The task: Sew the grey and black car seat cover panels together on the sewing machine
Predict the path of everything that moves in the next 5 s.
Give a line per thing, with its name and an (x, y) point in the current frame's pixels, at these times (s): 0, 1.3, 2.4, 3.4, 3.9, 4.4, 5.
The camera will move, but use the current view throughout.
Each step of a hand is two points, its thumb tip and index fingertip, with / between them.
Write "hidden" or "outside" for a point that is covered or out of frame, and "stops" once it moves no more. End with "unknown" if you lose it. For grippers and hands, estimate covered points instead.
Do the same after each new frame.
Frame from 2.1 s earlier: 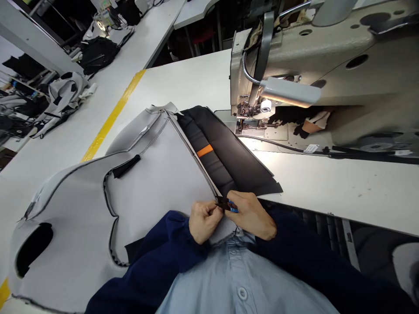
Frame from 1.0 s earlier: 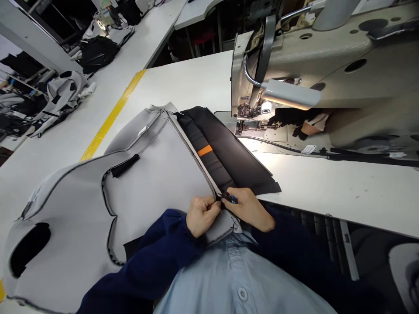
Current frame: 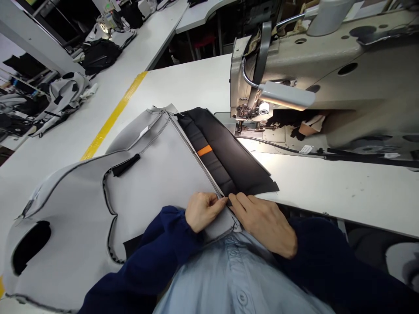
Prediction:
blue-handled thread snips: (229, 201) (229, 192) (250, 199) (231, 204) (236, 211) (237, 207) (238, 202)
left hand: (227, 198)/(212, 210) (227, 198)/(216, 214) (217, 202)/(221, 197) (226, 214)/(226, 217) (222, 212)/(225, 208) stops
right hand: (240, 205)/(232, 198) (218, 200)/(223, 202) (238, 198)/(239, 204) (228, 209)/(234, 212) (247, 211)/(240, 202) (245, 213)/(242, 216) (230, 203)/(233, 204)

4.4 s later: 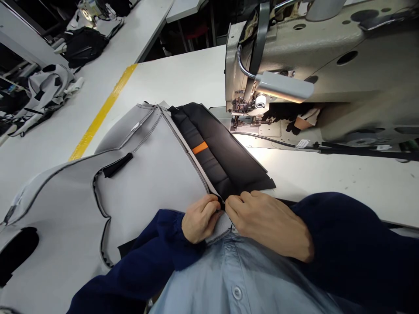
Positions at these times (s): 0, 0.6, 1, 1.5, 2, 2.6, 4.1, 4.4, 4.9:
grey and black car seat cover: (134, 196) (132, 196) (134, 196) (134, 196) (130, 203) (108, 216) (108, 208) stops
blue-handled thread snips: (234, 204) (235, 200) (229, 200) (233, 212) (230, 207) (213, 214) (210, 193) (206, 213) (209, 194)
left hand: (219, 210)/(222, 211) (221, 211)/(223, 208) (221, 211)/(222, 213) (212, 208)/(216, 192) (186, 231)/(181, 221) (142, 242)/(149, 239) (180, 200)/(175, 215) stops
right hand: (242, 210)/(239, 214) (226, 201)/(229, 202) (227, 204)/(230, 207) (222, 218)/(230, 211) (216, 211)/(225, 212) (204, 206)/(197, 211) (199, 194)/(191, 195) (204, 201)/(200, 204) (204, 195)/(200, 202)

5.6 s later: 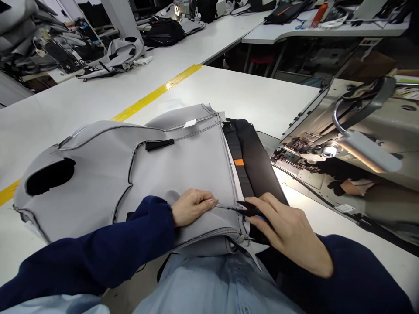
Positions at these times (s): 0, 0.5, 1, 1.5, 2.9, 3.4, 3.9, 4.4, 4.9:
blue-handled thread snips: (251, 208) (249, 211) (266, 228) (251, 217) (255, 210) (243, 210) (244, 209) (254, 210) (245, 211)
right hand: (251, 218)/(245, 201) (250, 221)/(249, 206) (261, 206)/(253, 207) (253, 225)/(249, 212) (256, 217)/(249, 202) (245, 216)/(241, 207) (245, 211)/(242, 209) (255, 216)/(250, 207) (249, 214)/(245, 208)

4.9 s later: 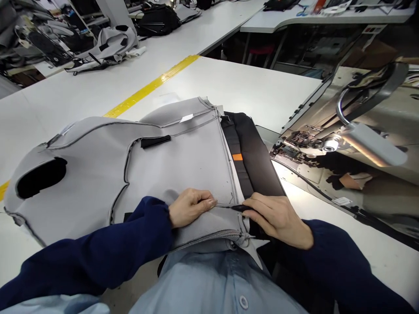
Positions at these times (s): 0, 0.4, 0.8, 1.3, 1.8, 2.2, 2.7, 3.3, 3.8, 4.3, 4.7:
blue-handled thread snips: (244, 208) (271, 208) (239, 212) (244, 214) (245, 217) (241, 212) (250, 223) (257, 202) (249, 226) (249, 216) (241, 213)
left hand: (217, 201)/(205, 212) (217, 199)/(205, 209) (217, 204)/(211, 215) (216, 207)/(215, 215) stops
right hand: (247, 212)/(243, 205) (265, 216)/(257, 207) (240, 216)/(238, 205) (244, 216)/(241, 215) (243, 222)/(241, 208) (242, 214)/(238, 210) (245, 223)/(237, 210) (253, 198)/(245, 197) (253, 214)/(236, 213) (248, 219)/(243, 202) (242, 218)/(239, 207)

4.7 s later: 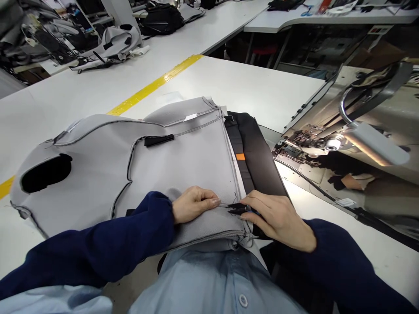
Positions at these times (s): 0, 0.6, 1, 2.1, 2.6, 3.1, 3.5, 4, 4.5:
grey and black car seat cover: (154, 171) (152, 171) (156, 176) (86, 226) hidden outside (190, 87) (186, 106) (191, 110)
blue-handled thread snips: (242, 208) (245, 204) (304, 183) hidden hidden (328, 194) stops
left hand: (220, 202)/(217, 211) (221, 202)/(216, 210) (204, 230)/(202, 222) (19, 210)/(38, 206) unknown
right hand: (243, 214)/(240, 204) (243, 198)/(239, 199) (304, 186)/(307, 178) (17, 236)/(73, 227) unknown

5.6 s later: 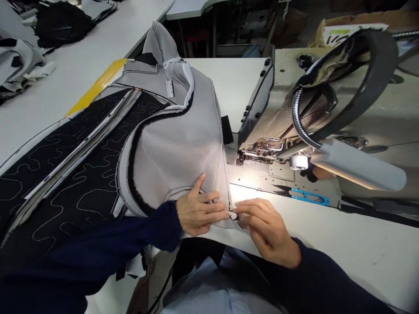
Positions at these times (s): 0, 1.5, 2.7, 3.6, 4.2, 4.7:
grey and black car seat cover: (121, 157) (125, 148) (121, 156) (147, 128) (146, 128) (146, 124)
left hand: (212, 224)/(226, 216) (210, 222)/(224, 215) (213, 218)/(223, 213) (233, 190)/(238, 184) (231, 192)/(236, 186) (223, 188)/(233, 187)
right hand: (250, 227)/(240, 227) (235, 201)/(232, 204) (236, 212)/(221, 204) (257, 197)/(238, 182) (258, 208)/(246, 200) (255, 199)/(245, 189)

